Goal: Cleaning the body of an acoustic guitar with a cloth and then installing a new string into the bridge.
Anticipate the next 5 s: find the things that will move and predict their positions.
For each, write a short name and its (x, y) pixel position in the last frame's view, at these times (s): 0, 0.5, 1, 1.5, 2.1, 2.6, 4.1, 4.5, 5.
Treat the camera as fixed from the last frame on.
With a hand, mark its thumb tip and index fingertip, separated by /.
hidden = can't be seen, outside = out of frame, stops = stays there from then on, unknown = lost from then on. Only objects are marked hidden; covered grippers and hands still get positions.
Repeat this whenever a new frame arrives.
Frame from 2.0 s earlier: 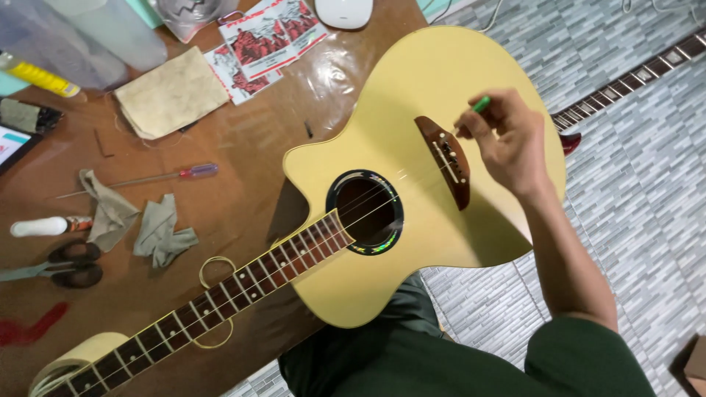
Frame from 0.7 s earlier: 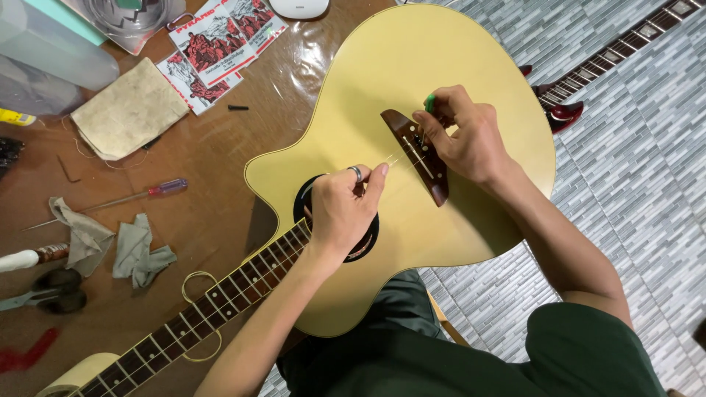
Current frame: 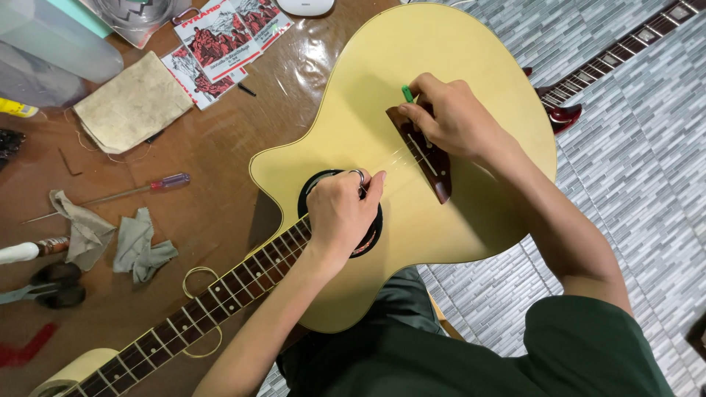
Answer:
small green-handled screwdriver: (410, 99) (438, 102) (417, 96) (469, 119) (459, 165) (451, 164) (447, 158) (447, 153) (468, 147)
left hand: (380, 175)/(361, 200) (379, 172)/(359, 199) (379, 172)/(360, 199) (387, 179)/(370, 197) (428, 152)/(436, 150) (429, 145)/(431, 158) (432, 134)/(430, 153) (430, 138)/(429, 150) (436, 124)/(434, 122)
right hand: (408, 105)/(412, 99) (430, 104)/(439, 99) (411, 106)/(421, 96) (449, 121)/(462, 108) (465, 166)/(465, 162) (458, 169)/(457, 162) (461, 171)/(457, 169) (462, 173)/(454, 146) (474, 162)/(467, 150)

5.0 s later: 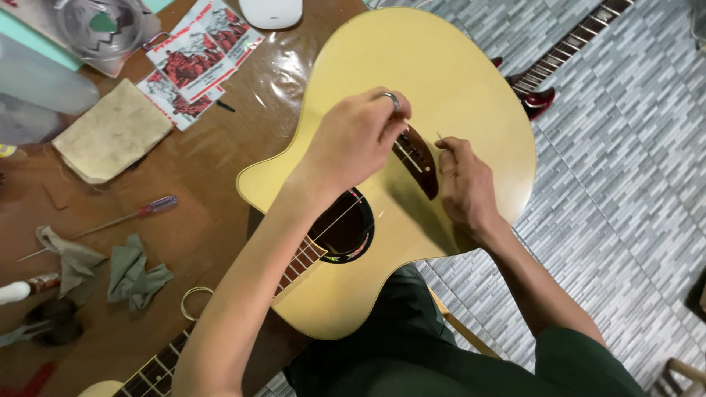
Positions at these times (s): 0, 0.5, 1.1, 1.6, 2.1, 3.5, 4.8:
small green-handled screwdriver: (441, 140) (397, 140) (323, 244) (204, 158) (243, 169) (243, 169) (215, 212)
cream bridge pin: (405, 122) (180, 187) (147, 207) stops
dark brown bridge pin: (134, 165) (134, 165) (134, 165) (133, 167) (131, 169) (210, 112) (210, 112)
left hand: (403, 121)/(402, 119) (168, 186)/(173, 188) (257, 361)/(295, 372) outside outside outside (218, 320)/(218, 324)
right hand: (447, 154)/(440, 143) (398, 156)/(391, 148) (298, 235)/(287, 226) (208, 164)/(215, 162) (144, 168)/(140, 169) (209, 209)/(197, 214) (233, 215)/(228, 208)

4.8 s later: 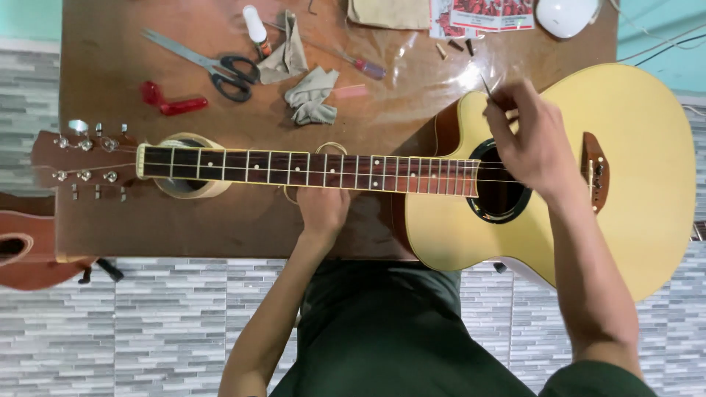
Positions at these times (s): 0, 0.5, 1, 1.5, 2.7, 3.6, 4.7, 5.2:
small green-handled screwdriver: (490, 94) (497, 208) (535, 234) (664, 202) (641, 186) (638, 174) (662, 195) (612, 188)
left hand: (344, 183)/(340, 185) (385, 113)/(383, 120) (375, 206)/(385, 189) (532, 228)/(544, 215) (570, 201)/(596, 180) (574, 201)/(599, 175) (567, 200)/(601, 176) (568, 201)/(601, 177)
right hand: (492, 107)/(493, 101) (499, 223)/(497, 216) (526, 228)/(527, 222) (657, 192)/(652, 192) (627, 180)/(624, 182) (625, 168)/(623, 177) (646, 189)/(655, 188) (613, 195)/(612, 194)

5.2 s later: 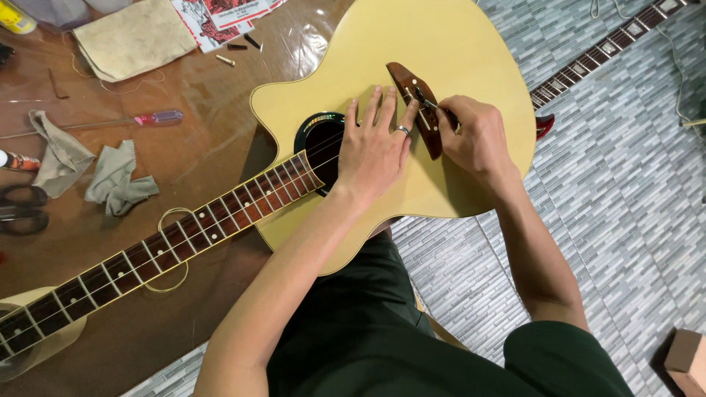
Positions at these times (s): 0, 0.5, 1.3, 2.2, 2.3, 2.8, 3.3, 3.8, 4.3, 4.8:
small green-handled screwdriver: (434, 106) (431, 104) (433, 102) (424, 98) (420, 89) (421, 95) (423, 95) (422, 97) (438, 102) (439, 80)
right hand: (439, 111)/(437, 111) (437, 110)/(437, 113) (444, 104)/(433, 101) (427, 100)/(428, 99) (423, 91)/(427, 88) (428, 99)/(429, 98) (427, 100)/(429, 101) (425, 99)/(428, 99) (435, 103)/(435, 103) (429, 82)/(432, 86)

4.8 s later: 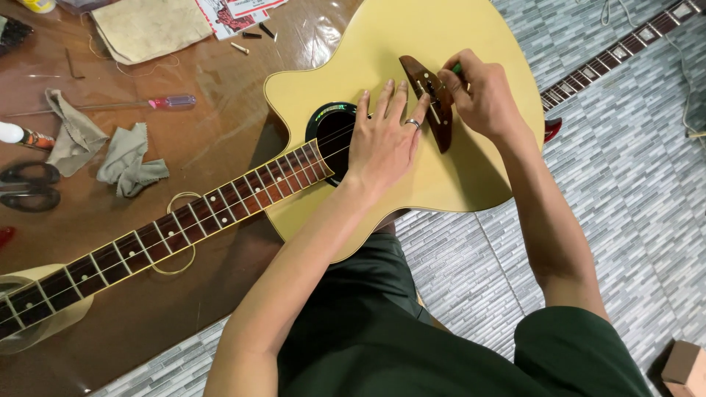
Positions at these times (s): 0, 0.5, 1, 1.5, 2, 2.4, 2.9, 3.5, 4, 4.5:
small green-handled screwdriver: (453, 72) (438, 83) (444, 93) (453, 92) (455, 82) (426, 58) (350, 34) (271, 9) (468, 101) (461, 104)
cream bridge pin: (239, 47) (239, 47) (239, 47) (239, 47) (239, 47) (239, 47) hidden hidden (452, 106) (444, 104)
left hand: (421, 128)/(427, 94) (419, 134)/(428, 92) (413, 137)/(428, 96) (414, 133)/(427, 97) (415, 129)/(422, 92) (413, 129)/(422, 93) (400, 130)/(400, 112) (414, 131)/(415, 110) (417, 138)/(431, 97) (414, 135)/(429, 97)
right hand: (443, 73)/(446, 78) (435, 86)/(439, 86) (439, 93)/(440, 95) (446, 89)/(444, 93) (447, 79)/(445, 84) (416, 35)/(431, 52) (248, 41)/(239, 33) (286, 18)/(287, 23) (459, 105)/(454, 101) (454, 105)/(444, 102)

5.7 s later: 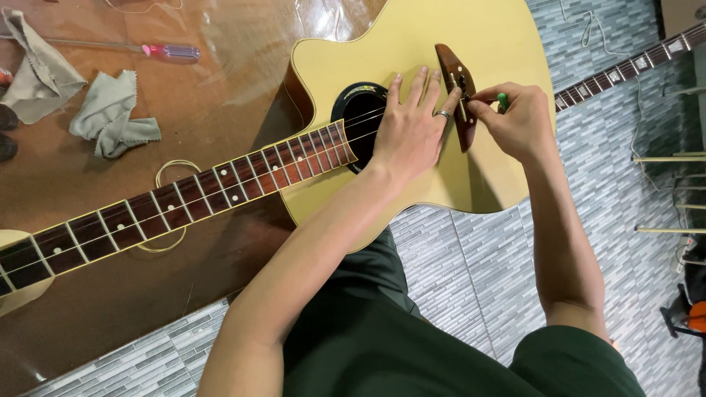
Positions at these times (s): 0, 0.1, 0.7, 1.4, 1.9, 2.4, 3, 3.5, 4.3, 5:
small green-handled screwdriver: (499, 100) (493, 100) (500, 108) (500, 103) (490, 105) (504, 101) (504, 99) (505, 85) (481, 101) (490, 88)
right hand: (473, 103)/(472, 103) (472, 103)/(471, 103) (479, 107)/(483, 108) (478, 107)/(478, 116) (475, 112)/(470, 109) (488, 96)/(492, 95) (476, 101)/(475, 102) (474, 102)/(478, 108) (474, 99)/(493, 112) (483, 83)/(499, 92)

